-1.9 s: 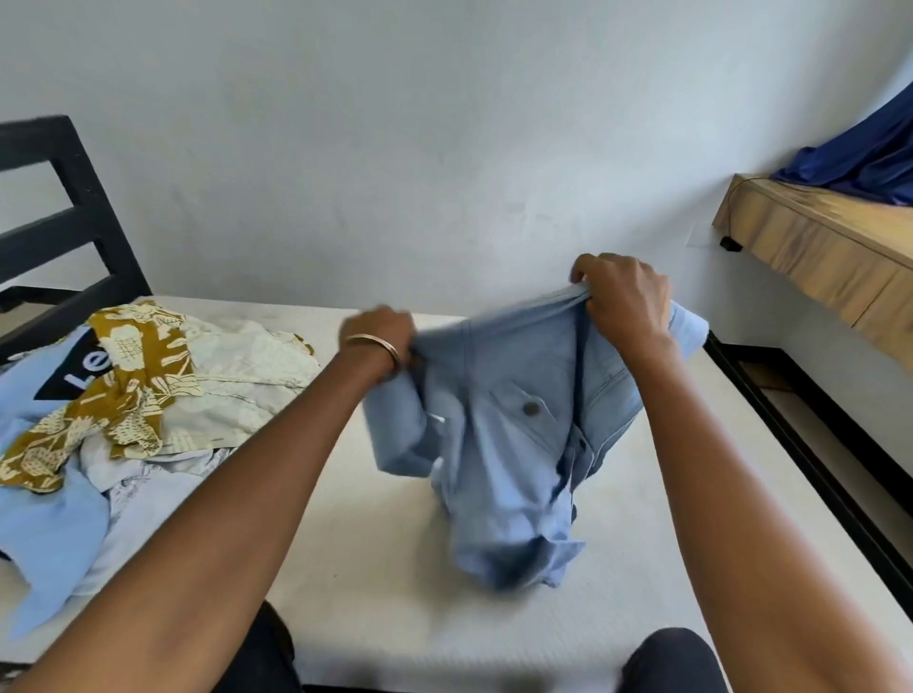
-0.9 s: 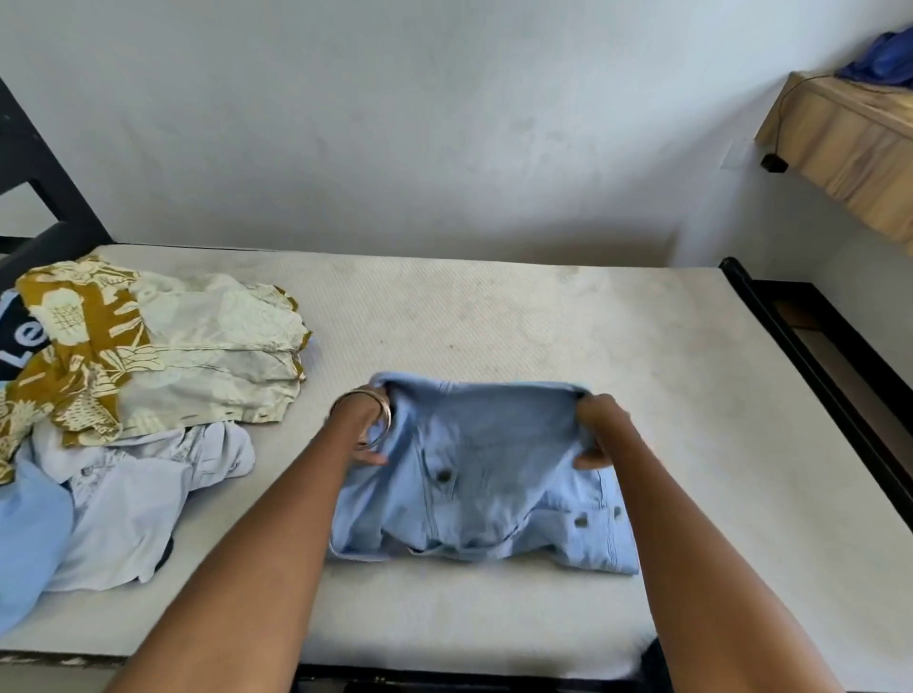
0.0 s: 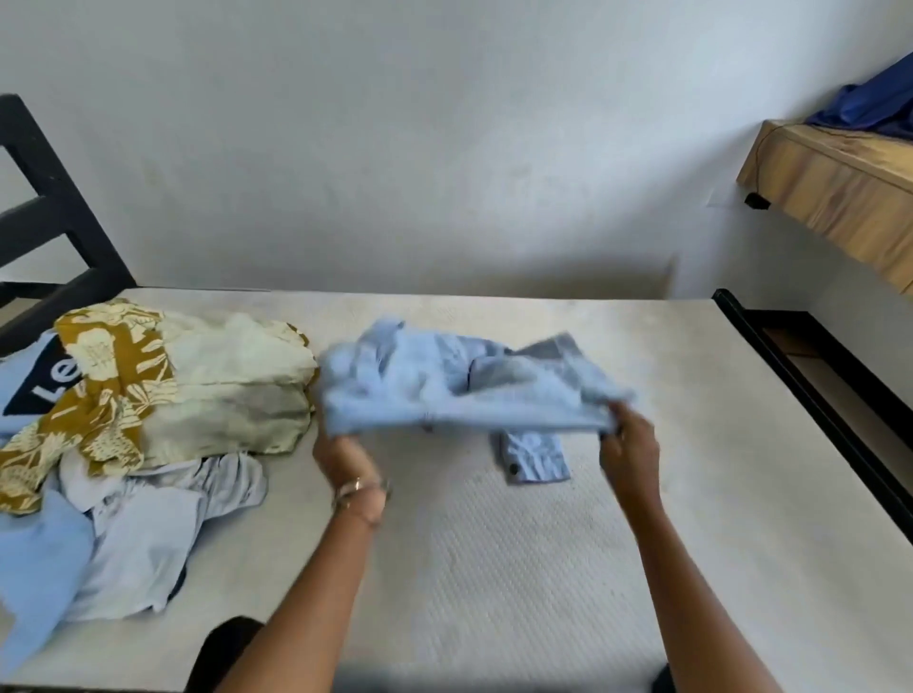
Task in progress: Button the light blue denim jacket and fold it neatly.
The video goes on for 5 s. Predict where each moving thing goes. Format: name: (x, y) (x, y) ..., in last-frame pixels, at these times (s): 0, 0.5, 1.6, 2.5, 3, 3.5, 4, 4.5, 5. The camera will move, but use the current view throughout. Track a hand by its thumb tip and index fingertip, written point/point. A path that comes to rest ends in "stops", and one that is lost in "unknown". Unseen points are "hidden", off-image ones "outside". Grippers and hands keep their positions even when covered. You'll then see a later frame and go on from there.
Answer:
light blue denim jacket: (471, 389) (466, 508) (489, 476) (485, 487) (486, 525) (487, 537) (504, 522) (484, 526) (491, 527)
left hand: (347, 428)/(350, 418) (334, 680)/(330, 627) (436, 436)/(423, 415) (364, 495)/(349, 497) (360, 574)/(351, 559) (372, 584)/(358, 589) (372, 576)/(354, 582) (368, 575)/(353, 575) (366, 591)/(361, 565)
right hand: (602, 446)/(588, 430) (606, 612)/(596, 597) (598, 502)/(640, 500) (626, 521)/(635, 530) (653, 614)/(667, 623) (675, 644)/(683, 610) (432, 490)/(454, 488) (574, 568)/(578, 537) (498, 504)/(470, 487)

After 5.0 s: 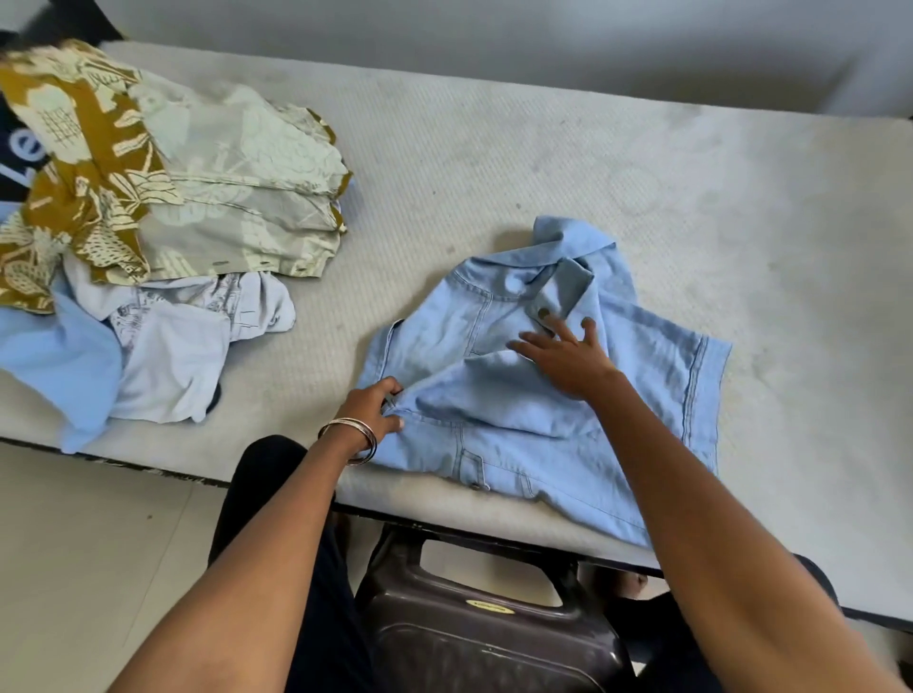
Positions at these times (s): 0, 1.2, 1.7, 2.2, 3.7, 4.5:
left hand: (401, 425)/(397, 400) (370, 436)/(391, 392) (494, 453)/(488, 432) (421, 409)/(397, 443) (444, 432)/(434, 389) (541, 531)/(580, 472)
right hand: (554, 360)/(523, 336) (658, 527)/(644, 440) (692, 489)/(700, 478) (528, 420)/(553, 431) (671, 470)/(687, 445) (739, 487)/(777, 473)

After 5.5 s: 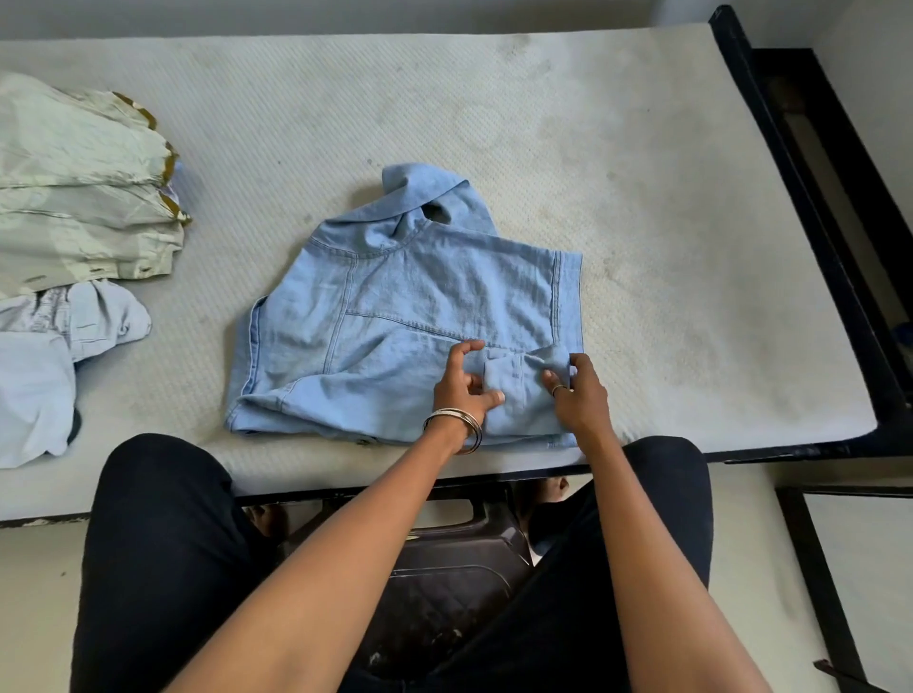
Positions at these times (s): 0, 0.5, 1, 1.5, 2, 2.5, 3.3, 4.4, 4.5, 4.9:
light blue denim jacket: (421, 326) (422, 330) (423, 334) (434, 334) (420, 347) (415, 364) (418, 374) (404, 373) (408, 363) (410, 374)
left hand: (501, 401)/(484, 350) (443, 426)/(437, 379) (362, 287)/(352, 264) (353, 211)/(352, 220) (315, 247)/(310, 269) (303, 330)/(293, 359) (301, 372)/(321, 311) (302, 338)/(353, 326) (298, 337)/(325, 337) (319, 335)/(284, 340)
right hand: (545, 376)/(560, 372) (492, 408)/(502, 369) (499, 303)/(505, 277) (501, 272)/(510, 253) (558, 336)/(541, 323) (549, 393)/(534, 387) (447, 281)/(440, 249) (308, 363)/(318, 389) (294, 402)/(287, 416) (540, 352)/(557, 369)

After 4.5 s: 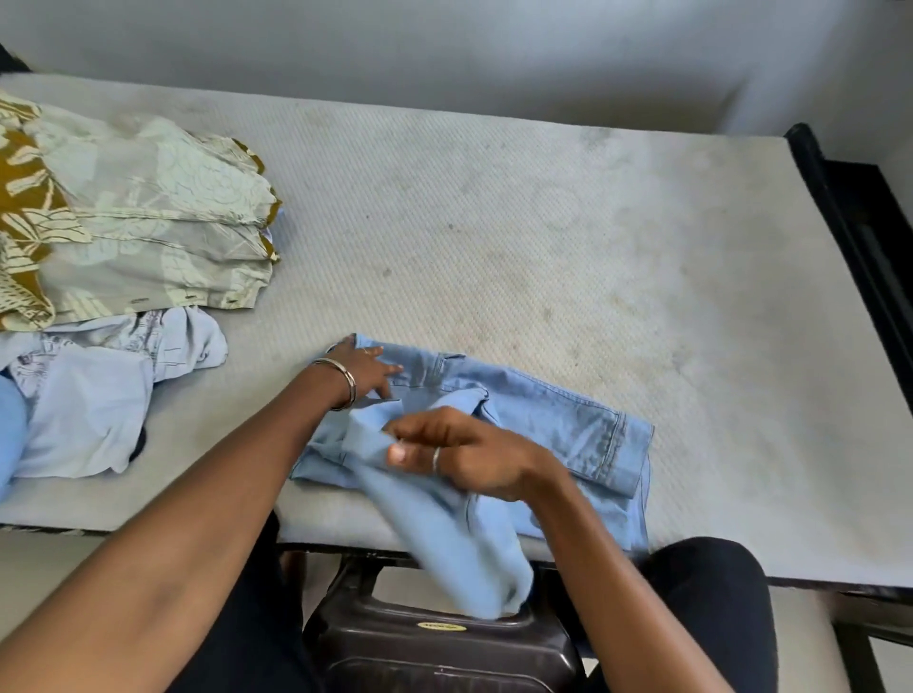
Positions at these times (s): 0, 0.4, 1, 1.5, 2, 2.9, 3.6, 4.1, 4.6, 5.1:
left hand: (367, 388)/(391, 390) (387, 388)/(351, 387) (377, 374)/(375, 382) (357, 381)/(360, 347) (349, 440)/(405, 412) (363, 345)/(376, 350) (382, 367)/(375, 338) (370, 327)/(365, 345) (460, 425)/(438, 422) (434, 446)/(435, 410)
right hand: (385, 475)/(373, 487) (612, 443)/(627, 464) (655, 469)/(671, 459) (401, 514)/(436, 507) (364, 541)/(386, 544) (629, 400)/(592, 353) (461, 456)/(472, 431) (493, 473)/(464, 453) (574, 437)/(591, 410) (693, 488)/(647, 467)

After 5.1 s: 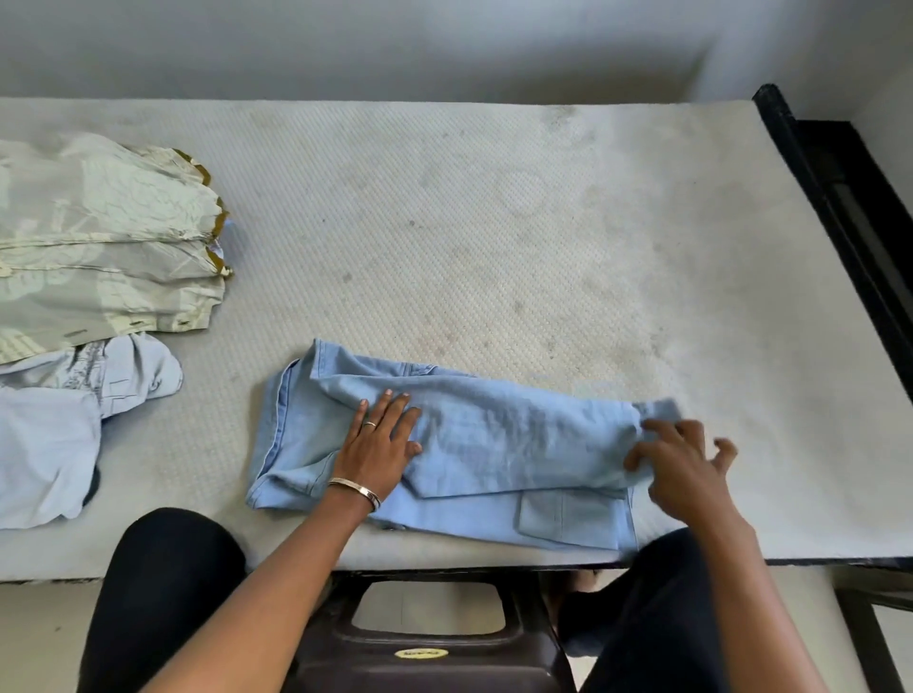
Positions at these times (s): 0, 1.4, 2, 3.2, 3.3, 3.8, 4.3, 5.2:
light blue denim jacket: (454, 450) (450, 446) (446, 452) (448, 448) (444, 448) (442, 444) (444, 448) (469, 431)
left hand: (408, 457)/(406, 419) (323, 351)/(335, 340) (468, 467)/(446, 380) (472, 477)/(492, 387) (474, 476)/(491, 386) (473, 471)/(487, 381) (460, 468)/(452, 411) (579, 389)/(568, 394)
right hand: (676, 478)/(628, 459) (427, 383)/(423, 356) (625, 401)/(667, 394) (569, 426)/(565, 407) (519, 440)/(527, 428) (559, 419)/(570, 392) (577, 442)/(615, 464) (602, 392)/(637, 379)

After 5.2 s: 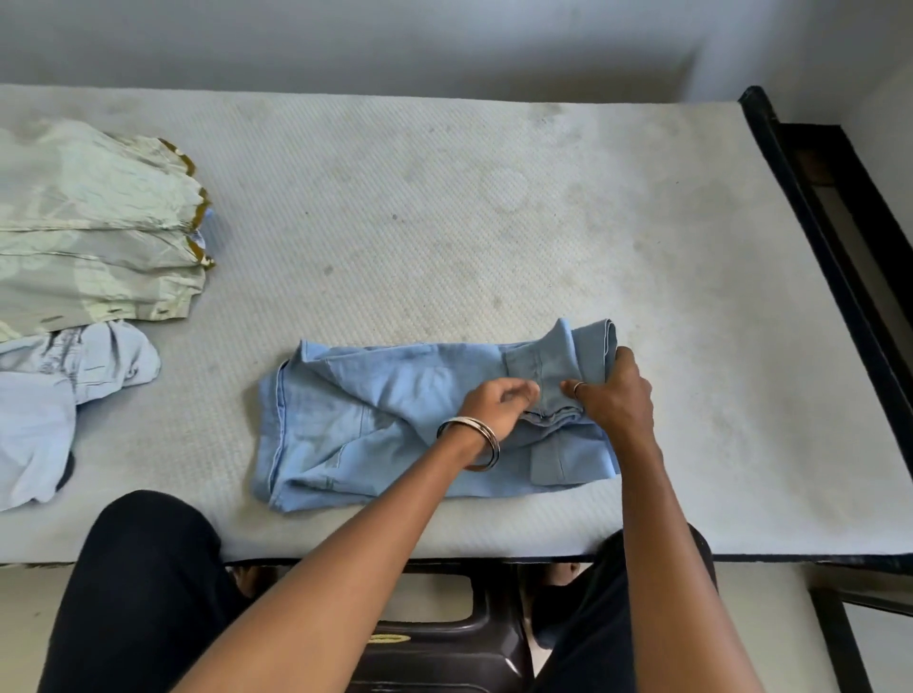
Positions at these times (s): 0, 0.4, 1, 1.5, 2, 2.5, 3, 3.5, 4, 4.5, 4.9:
light blue denim jacket: (435, 421) (369, 427) (344, 424) (350, 421) (334, 423) (366, 355) (384, 426) (428, 425) (826, 425) (863, 427) (866, 426)
left hand: (542, 381)/(534, 386) (406, 367)/(404, 365) (271, 380)/(237, 356) (344, 413)/(333, 374) (308, 393)/(314, 431) (266, 378)/(306, 389) (329, 417)/(326, 437) (361, 377)/(376, 398) (737, 403)/(738, 383) (752, 442)/(740, 410) (691, 437)/(701, 431)
right hand: (567, 385)/(602, 372) (420, 395)/(403, 376) (356, 408)/(381, 368) (356, 419)/(383, 373) (353, 399)/(374, 392) (367, 445)/(351, 429) (447, 413)/(475, 405) (488, 419)/(486, 413) (904, 441)/(907, 435) (796, 456)/(828, 424) (779, 448)/(788, 426)

